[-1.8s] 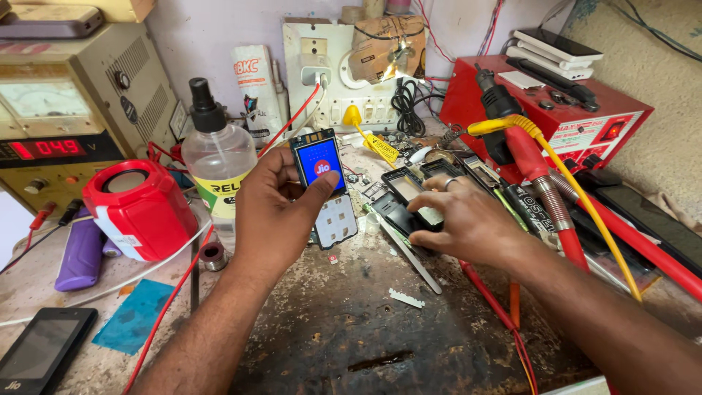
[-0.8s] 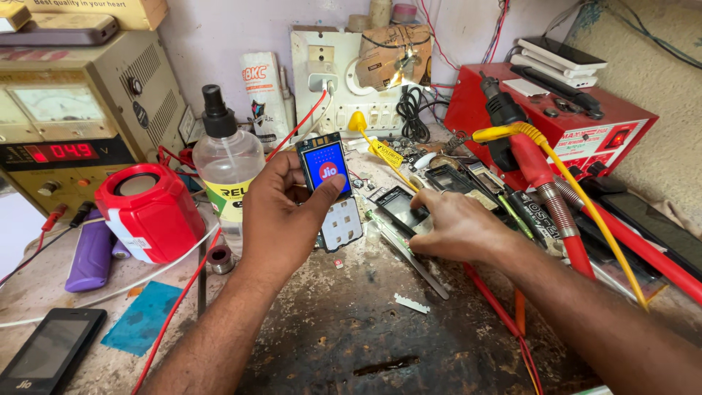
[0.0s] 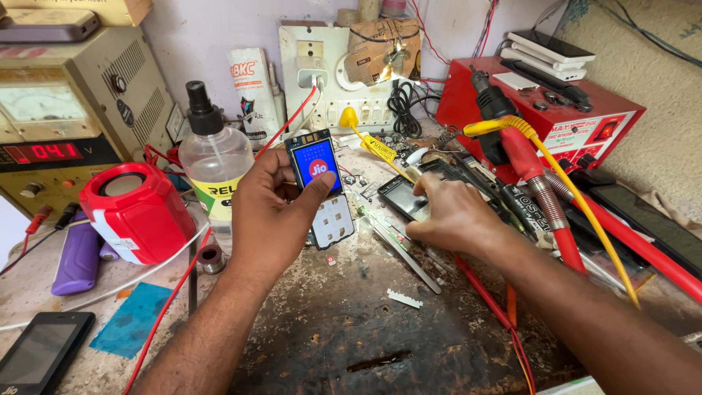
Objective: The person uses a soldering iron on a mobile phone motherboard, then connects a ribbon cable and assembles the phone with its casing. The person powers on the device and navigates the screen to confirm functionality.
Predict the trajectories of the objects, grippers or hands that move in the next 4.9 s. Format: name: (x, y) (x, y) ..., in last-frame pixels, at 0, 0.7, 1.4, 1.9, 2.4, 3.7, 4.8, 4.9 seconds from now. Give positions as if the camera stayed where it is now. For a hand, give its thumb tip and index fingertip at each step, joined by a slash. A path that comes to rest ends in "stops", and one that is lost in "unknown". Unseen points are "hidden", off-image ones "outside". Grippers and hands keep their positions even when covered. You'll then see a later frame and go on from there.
caseless phone with lit blue screen: (320, 189) (318, 186) (310, 177) (311, 178) (322, 176) (330, 185) (355, 193) (356, 191)
black phone front casing with white keypad: (415, 208) (413, 201) (422, 194) stops
left hand: (328, 178)/(313, 168) (326, 174)/(310, 164) (316, 163)/(301, 156) (318, 165)/(302, 156) (326, 166)/(309, 160) (337, 177)/(320, 163) (355, 192)/(347, 177) (360, 202)/(347, 169)
right hand: (416, 230)/(422, 197) (406, 244)/(400, 233) (346, 234)/(350, 214) (370, 223)/(364, 208) (361, 237)/(342, 231) (414, 241)/(408, 223) (365, 211)/(353, 185) (368, 208)/(354, 183)

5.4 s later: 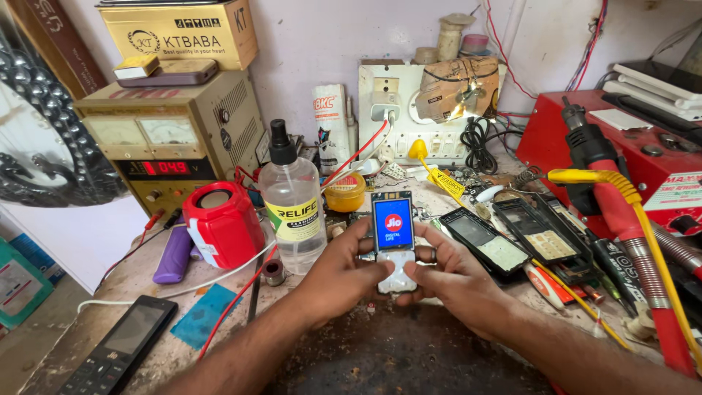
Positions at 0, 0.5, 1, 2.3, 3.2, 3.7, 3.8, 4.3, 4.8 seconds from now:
left hand: (389, 268)/(392, 225) (382, 271)/(388, 223) (384, 269)/(375, 218) (364, 237)/(385, 232) (368, 239)/(390, 236) (372, 244)/(393, 233) (373, 242)/(393, 232) (373, 242)/(392, 238) (372, 243)/(393, 242)
right hand: (405, 265)/(393, 228) (398, 266)/(381, 233) (398, 263)/(382, 240) (396, 266)/(382, 242) (403, 256)/(383, 241) (417, 243)/(390, 244) stops

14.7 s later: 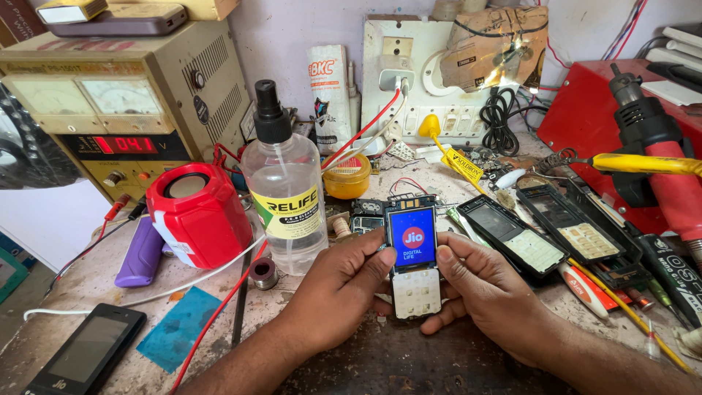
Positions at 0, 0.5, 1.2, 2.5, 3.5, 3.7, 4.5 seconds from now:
left hand: (394, 253)/(415, 242) (393, 253)/(408, 251) (409, 294)/(415, 225) (409, 296)/(412, 226) (402, 291)/(408, 237) (401, 289)/(405, 233) (406, 290)/(411, 235)
right hand: (441, 251)/(407, 248) (421, 290)/(403, 241) (430, 278)/(404, 247) stops

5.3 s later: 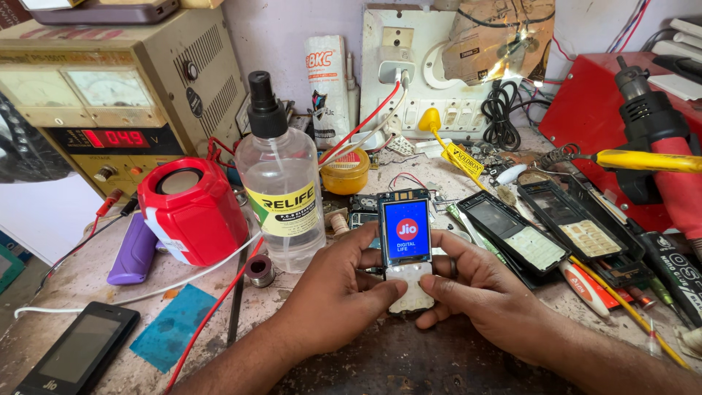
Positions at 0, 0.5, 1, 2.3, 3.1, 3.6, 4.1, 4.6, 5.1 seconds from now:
caseless phone with lit blue screen: (407, 251) (408, 250) (407, 250) (406, 250) (393, 232) (393, 235) (404, 235) (402, 237) (410, 240)
left hand: (401, 289)/(406, 234) (403, 287)/(409, 230) (402, 286)/(405, 226) (401, 288)/(405, 233) (391, 262)/(397, 210) (395, 260)/(398, 211) (407, 260)/(404, 216) (408, 260)/(399, 216) (413, 267)/(405, 214)
right hand: (422, 279)/(396, 242) (422, 276)/(396, 239) (425, 278)/(402, 242) (425, 278)/(399, 237) (435, 296)/(433, 260) (432, 298)/(431, 262) (429, 304)/(430, 279) (426, 309)/(435, 282) (429, 306)/(447, 277)

